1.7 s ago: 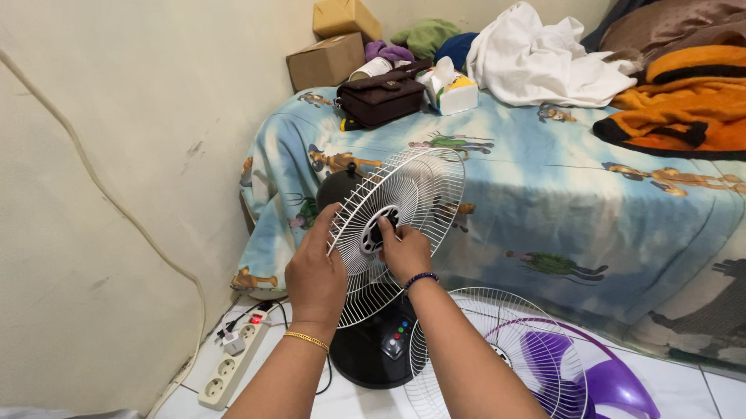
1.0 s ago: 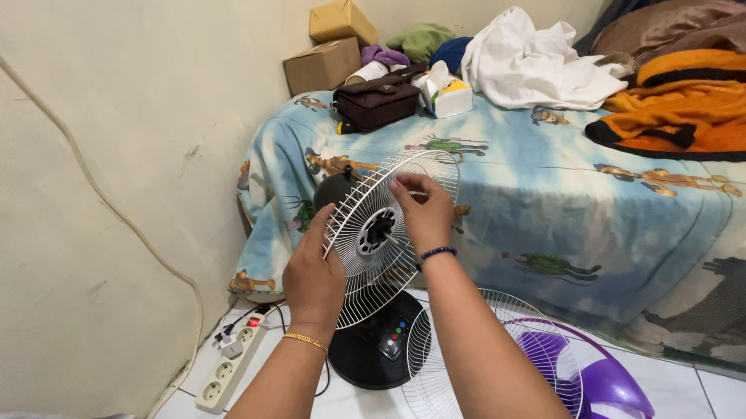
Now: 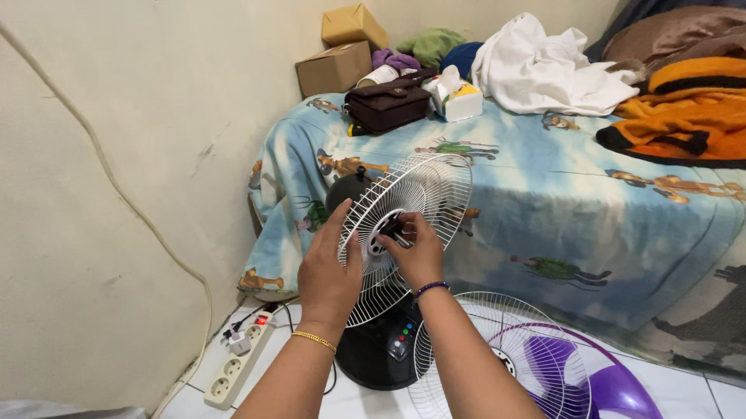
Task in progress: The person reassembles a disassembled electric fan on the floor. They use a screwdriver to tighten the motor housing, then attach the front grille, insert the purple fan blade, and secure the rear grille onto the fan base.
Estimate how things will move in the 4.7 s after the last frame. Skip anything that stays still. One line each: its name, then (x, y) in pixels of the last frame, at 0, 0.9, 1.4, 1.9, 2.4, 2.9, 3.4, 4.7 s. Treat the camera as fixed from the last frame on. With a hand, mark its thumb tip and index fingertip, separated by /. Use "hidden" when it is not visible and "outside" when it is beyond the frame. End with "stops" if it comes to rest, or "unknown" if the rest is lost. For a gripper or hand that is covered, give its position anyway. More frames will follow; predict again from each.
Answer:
purple fan blade: (585, 390) (585, 390) (585, 390) (585, 390) (585, 390) outside (666, 418) (525, 271)
white front grille with round badge: (501, 365) (501, 365) (501, 365) (501, 365) (501, 365) (499, 373) (490, 371) (509, 383)
left hand: (355, 236)/(346, 198) (350, 246)/(350, 200) (369, 230)/(358, 191) (505, 313)/(528, 284) outside/(514, 389) outside outside (473, 291)/(466, 315)
right hand: (379, 239)/(402, 222) (381, 232)/(401, 222) (433, 233)/(439, 232) (577, 268)/(563, 272) (626, 385)/(627, 382) outside outside/(691, 417) (508, 281)/(529, 239)

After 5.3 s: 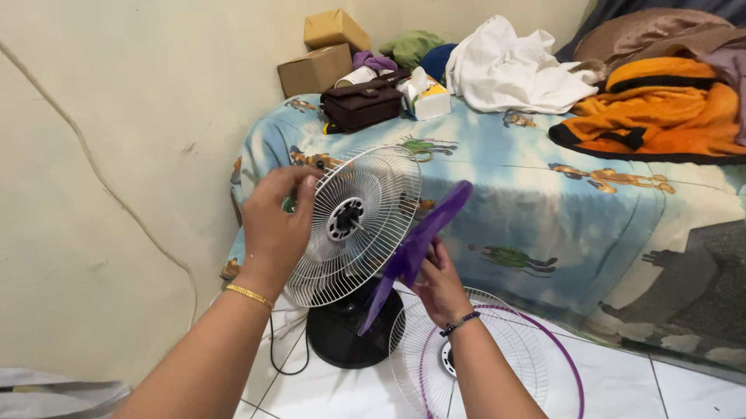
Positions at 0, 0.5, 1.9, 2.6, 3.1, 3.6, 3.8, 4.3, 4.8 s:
purple fan blade: (411, 254) (372, 243) (323, 233) (321, 231) (331, 230) (334, 226) (337, 228) (334, 228) (325, 231)
black table fan with white rear grille: (345, 221) (342, 221) (336, 226) (334, 222) (333, 222) stops
right hand: (414, 254)/(421, 228) (392, 251)/(402, 225) (351, 258)/(373, 211) (351, 255)/(359, 214) (348, 242)/(387, 213) (361, 234)/(390, 219) (370, 225)/(385, 226) (353, 256)/(387, 205) (357, 258)/(377, 208)

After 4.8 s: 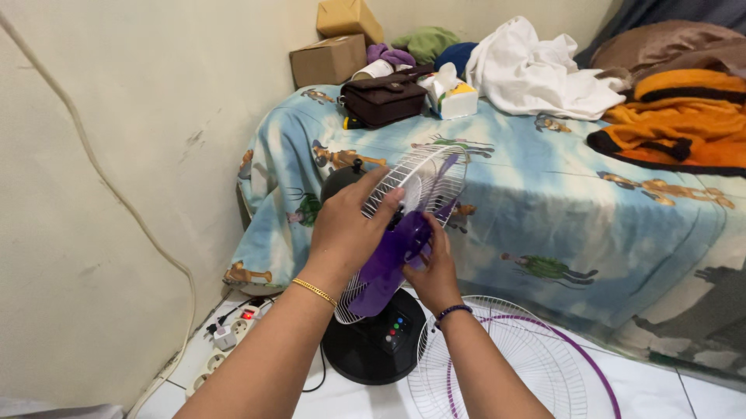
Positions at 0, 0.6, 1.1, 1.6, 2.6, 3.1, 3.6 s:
purple fan blade: (404, 239) (399, 221) (394, 203) (404, 201) (396, 220) (405, 228) (432, 233)
black table fan with white rear grille: (386, 227) (363, 220) (368, 219) (383, 221) (373, 222) (386, 223) (419, 229)
left hand: (402, 193)/(386, 168) (401, 197)/(387, 163) (366, 174)/(370, 163) (382, 197)/(390, 183) (366, 180)/(374, 167) (406, 194)/(389, 155) (407, 220)/(411, 170)
right hand: (401, 266)/(426, 214) (407, 263)/(434, 218) (406, 259)/(436, 214) (415, 253)/(450, 210) (407, 244)/(439, 212) (395, 255)/(430, 216) (478, 277)/(479, 265)

